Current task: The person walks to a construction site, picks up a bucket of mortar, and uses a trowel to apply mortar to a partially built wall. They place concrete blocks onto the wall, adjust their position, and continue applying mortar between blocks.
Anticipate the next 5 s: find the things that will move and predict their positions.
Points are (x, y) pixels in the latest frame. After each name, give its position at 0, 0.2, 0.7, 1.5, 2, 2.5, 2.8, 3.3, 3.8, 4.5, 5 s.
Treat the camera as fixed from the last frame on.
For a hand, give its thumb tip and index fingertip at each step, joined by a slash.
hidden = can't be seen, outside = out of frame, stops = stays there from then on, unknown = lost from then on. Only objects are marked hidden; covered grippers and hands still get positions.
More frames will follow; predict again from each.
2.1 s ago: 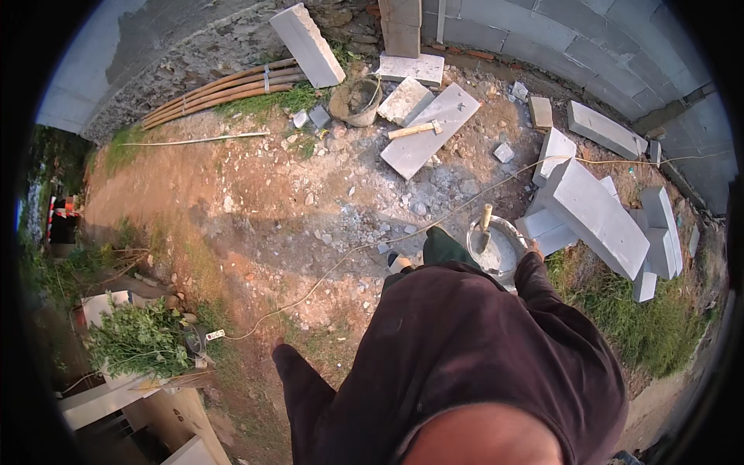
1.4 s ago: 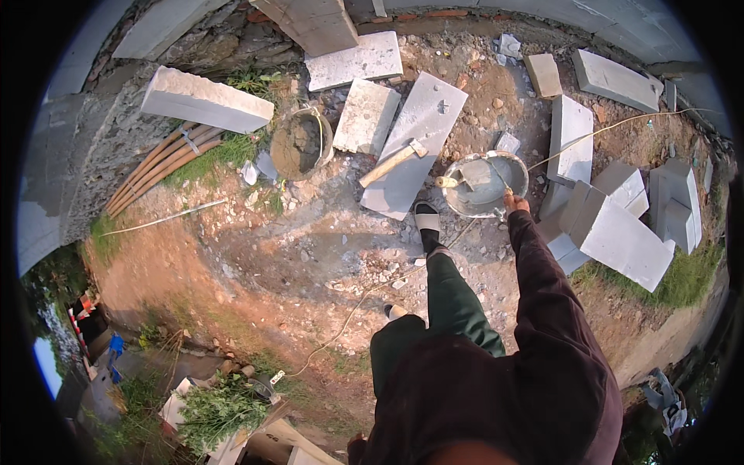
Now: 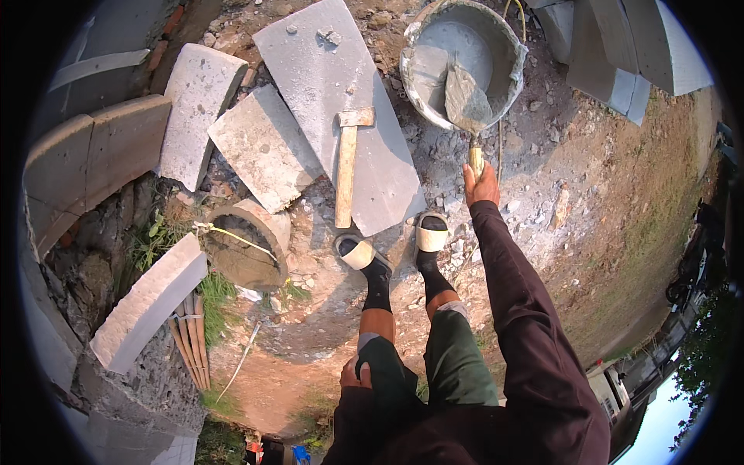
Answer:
steel trowel with wooden handle: (471, 119) (471, 142) (491, 160) (563, 196) hidden (86, 377) hidden hidden hidden hidden hidden
left hand: (366, 367)/(355, 358) (379, 362)/(364, 351) (382, 359)/(368, 348) (333, 359)/(306, 344) (302, 385)/(293, 379) (298, 410)/(304, 402) (343, 390)/(346, 385) (143, 408)/(140, 408) unknown
right hand: (465, 168)/(482, 161) (461, 185)/(475, 183) (494, 223)/(496, 213) (569, 246)/(568, 244) (253, 463)/(234, 418) (162, 426)/(151, 398) (115, 429)/(94, 400) unknown

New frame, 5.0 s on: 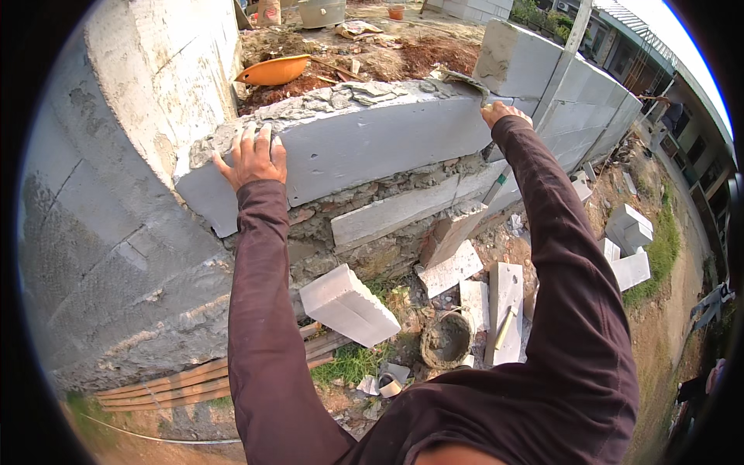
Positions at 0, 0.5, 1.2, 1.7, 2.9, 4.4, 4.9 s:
steel trowel with wooden handle: (472, 85) (472, 80) hidden hidden (443, 109) (262, 148) (442, 283)
left hand: (275, 145)/(265, 129) (277, 149)/(267, 134) (290, 113)/(257, 90) unknown
right hand: (485, 110)/(496, 110) (494, 109)/(507, 104) (382, 128)/(387, 123) (400, 187)/(401, 163) (462, 145)/(458, 122) (284, 180)/(280, 151) (471, 309)/(460, 283)

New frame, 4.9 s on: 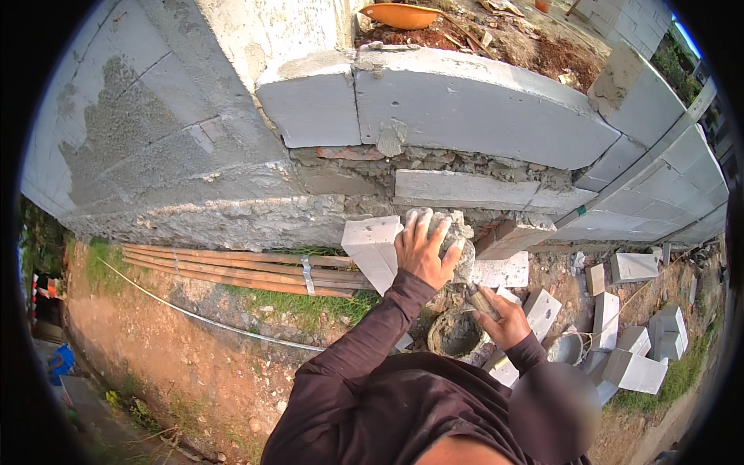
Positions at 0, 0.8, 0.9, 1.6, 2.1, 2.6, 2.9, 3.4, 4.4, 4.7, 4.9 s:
steel trowel with wooden handle: (467, 277) (514, 102) (477, 82) (489, 299) (508, 330) (504, 345) (498, 338) (500, 324) (475, 367) (456, 357) (453, 353)
left hand: (457, 247)/(446, 220) (344, 60)/(334, 51) (360, 40)/(346, 35) (423, 151)/(403, 123) (384, 66)/(360, 57) (349, 80)/(331, 65) (399, 59)/(389, 40) (351, 57)/(345, 45) (368, 277)/(365, 276) (370, 339)/(363, 335) (355, 330)/(349, 327)
right hand: (480, 316)/(484, 285) (523, 159)/(529, 138) (486, 130)/(492, 110) (493, 341)/(507, 322) (504, 368)/(512, 364) (497, 366)/(497, 368) (490, 360)/(490, 362) (484, 351)/(485, 354) (464, 387)/(465, 391) (459, 369)/(456, 374) (464, 362)/(463, 367)

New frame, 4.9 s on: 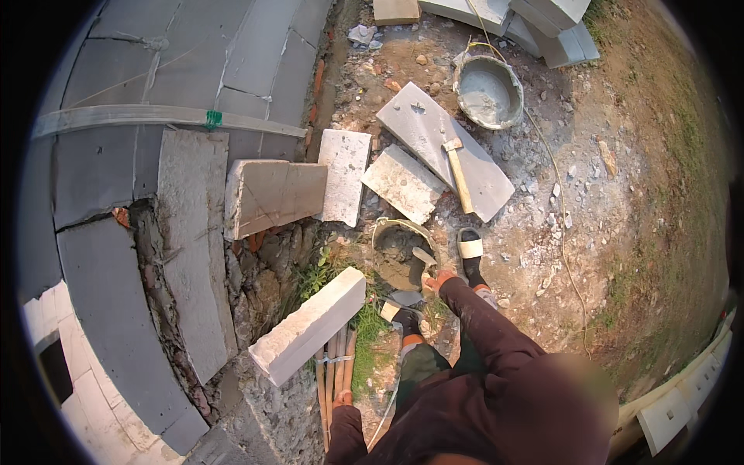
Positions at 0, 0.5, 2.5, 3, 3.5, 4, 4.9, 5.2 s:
wooden-handled hatchet hammer: (458, 173) (459, 170) (131, 410) (130, 416) (125, 415) (124, 408) stops
left hand: (349, 393)/(349, 392) (406, 428)/(408, 432) (206, 461)/outside stops
right hand: (430, 277)/(442, 268) (461, 183)/(471, 177) (156, 441)/(142, 435) (155, 446)/(144, 441) (153, 444)/(144, 440) (148, 438)/(140, 436) stops

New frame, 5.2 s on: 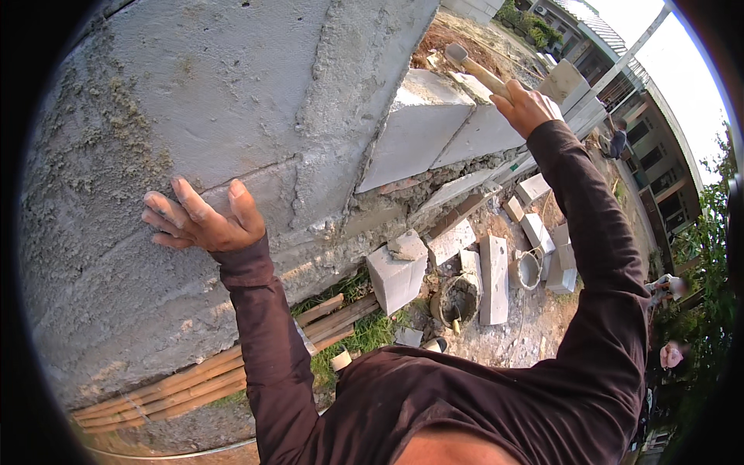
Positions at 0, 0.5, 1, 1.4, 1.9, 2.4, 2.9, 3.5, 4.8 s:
wooden-handled hatchet hammer: (480, 73) (488, 73) (524, 91) (503, 79) (502, 88) (491, 85) (517, 83) (504, 96) (528, 102)
right hand: (494, 95)/(509, 92) (500, 103)/(516, 100) (527, 111)/(542, 109) (510, 111)/(525, 109) (511, 108)/(528, 109) (504, 104)/(522, 104) (527, 111)/(544, 113) (514, 122)/(529, 118) (534, 125)/(550, 124)

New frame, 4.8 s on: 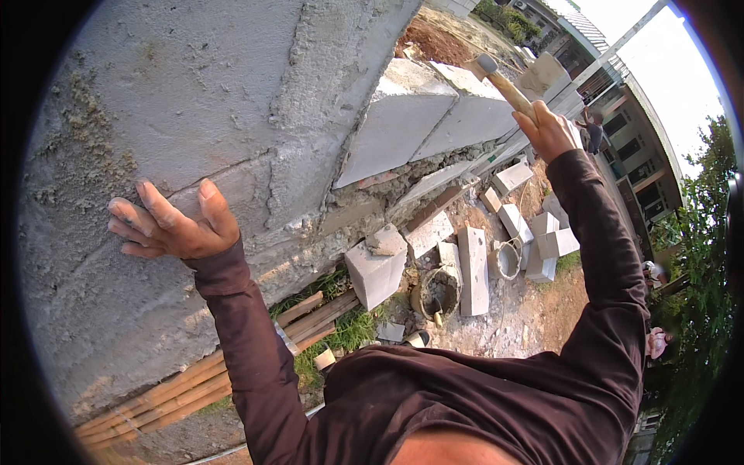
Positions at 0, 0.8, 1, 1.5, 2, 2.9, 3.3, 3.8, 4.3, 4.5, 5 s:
wooden-handled hatchet hammer: (509, 91) (510, 89) (497, 84) (497, 95) (496, 58) (492, 58) (479, 52) (468, 65) (462, 34) (476, 60) (494, 88)
left hand: (204, 180)/(143, 176) (192, 187)/(131, 186) unknown
right hand: (516, 115)/(531, 113) (514, 119)/(531, 121) (511, 117)/(525, 116) (510, 116)/(526, 115) (503, 90)/(521, 93) (500, 80)/(514, 83) (488, 76)/(509, 82) (479, 86)/(500, 85) (475, 66)/(495, 71) (487, 82)/(509, 85) (506, 105)/(525, 108)

